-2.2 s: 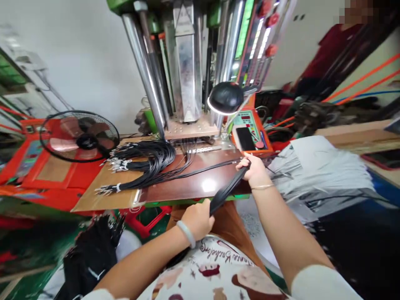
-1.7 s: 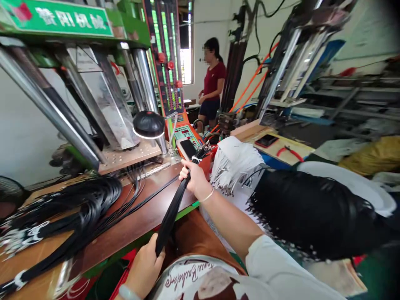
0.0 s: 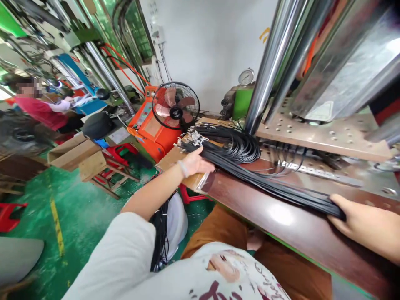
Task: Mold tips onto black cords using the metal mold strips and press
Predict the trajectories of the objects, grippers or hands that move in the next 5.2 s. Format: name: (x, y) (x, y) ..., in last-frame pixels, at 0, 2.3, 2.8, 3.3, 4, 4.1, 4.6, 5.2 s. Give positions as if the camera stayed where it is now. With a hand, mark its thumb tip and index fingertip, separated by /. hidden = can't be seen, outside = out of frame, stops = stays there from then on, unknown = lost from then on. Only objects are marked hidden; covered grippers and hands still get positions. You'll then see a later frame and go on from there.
long bundle of black cords: (266, 182) (300, 184) (300, 184) (300, 184) (320, 206) (313, 207) (280, 202) (280, 202)
small bunch of black cords: hidden hidden hidden hidden hidden hidden (307, 199) (338, 199)
right hand: (328, 217)/(334, 209) (347, 181)/(338, 177) (357, 196)/(339, 192) (353, 198)/(337, 191) (362, 254)/(391, 230) (348, 259)/(371, 236) (360, 264)/(380, 246) (359, 260)/(373, 247)

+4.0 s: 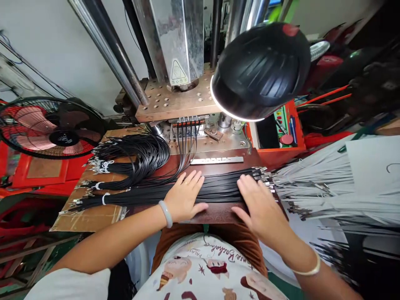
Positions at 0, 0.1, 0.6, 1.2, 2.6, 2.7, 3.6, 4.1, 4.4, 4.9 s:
long bundle of black cords: (203, 189) (204, 189) (192, 192) stops
small bunch of black cords: hidden hidden (208, 178) (213, 175) (208, 175) (203, 172) (208, 178) (213, 193) (211, 190) (214, 185)
left hand: (207, 201)/(206, 178) (202, 187)/(204, 177) (204, 186)/(198, 182) (222, 181)/(215, 177) (212, 164)/(224, 164) (212, 160)/(221, 160) (202, 163)/(207, 166) (206, 170)/(214, 171) (203, 168)/(211, 169) (204, 167)/(210, 168)
right hand: (236, 204)/(240, 180) (234, 210)/(235, 189) (239, 209)/(240, 193) (238, 207)/(239, 195) (220, 156)/(211, 151) unknown

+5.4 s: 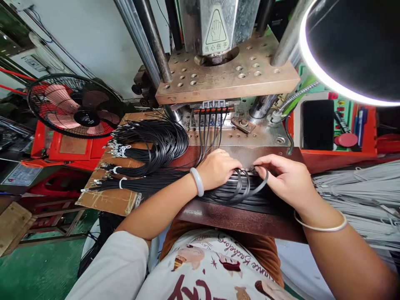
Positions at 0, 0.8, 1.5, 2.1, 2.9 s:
metal mold strip: (242, 172) (242, 172) (242, 172) (242, 172) (230, 170)
small bunch of black cords: (241, 191) (237, 195) (242, 198) (241, 195) (214, 201)
left hand: (234, 168)/(239, 169) (222, 168)/(229, 170) (232, 174)/(230, 175) (227, 154)/(232, 153) (157, 136)/(157, 128)
right hand: (258, 167)/(254, 166) (258, 175)/(253, 179) (253, 175)/(247, 172) (257, 162)/(252, 154) (222, 170)/(224, 177)

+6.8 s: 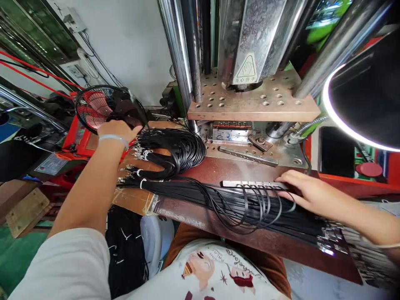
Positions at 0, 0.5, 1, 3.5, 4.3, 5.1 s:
metal mold strip: (255, 185) (233, 130) (229, 133) hidden hidden hidden
metal mold strip: (248, 156) (248, 156) (248, 156) (248, 156) (242, 158) (248, 185)
small bunch of black cords: (253, 210) (231, 156) (227, 156) (224, 164) stops
left hand: (151, 112)/(149, 125) (213, 129)/(219, 127) (214, 135)/(229, 128) (149, 201)/(155, 195) (146, 190)/(151, 185) (248, 199)/(242, 190)

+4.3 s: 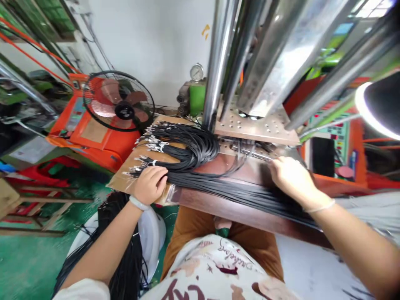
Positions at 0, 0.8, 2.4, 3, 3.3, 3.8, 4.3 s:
metal mold strip: (253, 155) (286, 175) stops
small bunch of black cords: hidden (267, 185) (270, 181) (247, 158) (245, 158) (270, 193) (270, 199)
left hand: (165, 179)/(171, 174) (260, 190)/(253, 182) (296, 174)/(309, 182) (270, 155)/(268, 156) (271, 156)/(270, 156) (264, 172)/(272, 176) (265, 174)/(273, 178)
right hand: (264, 166)/(263, 168) (357, 192)/(361, 190) (278, 165)/(275, 157) (270, 163)/(265, 157) (266, 171)/(262, 167) (283, 181)/(277, 180) (280, 183)/(273, 182)

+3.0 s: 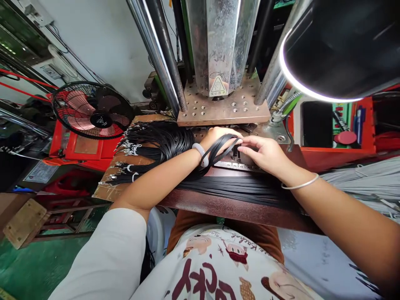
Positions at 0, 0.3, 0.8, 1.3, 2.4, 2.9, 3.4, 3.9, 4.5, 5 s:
small bunch of black cords: (219, 148) (218, 147) (243, 182) (244, 188) (249, 190) (251, 182) (251, 188) (249, 188) (245, 190) (245, 190)
left hand: (241, 140)/(241, 141) (241, 141)/(243, 140) (237, 160)/(247, 163) (240, 161)/(250, 164) (237, 165)/(242, 168) (233, 163)/(232, 163) (232, 169)/(227, 170) (222, 153)/(226, 153) (232, 164)/(233, 166) (227, 162)/(231, 165)
right hand: (241, 149)/(238, 143) (241, 157)/(239, 154) (254, 167)/(250, 167) (253, 170)/(249, 169) (268, 165)/(262, 159) (276, 164)/(272, 161) (274, 161)/(266, 160) (270, 165)/(260, 165) (267, 171)/(262, 165) (263, 171)/(257, 167)

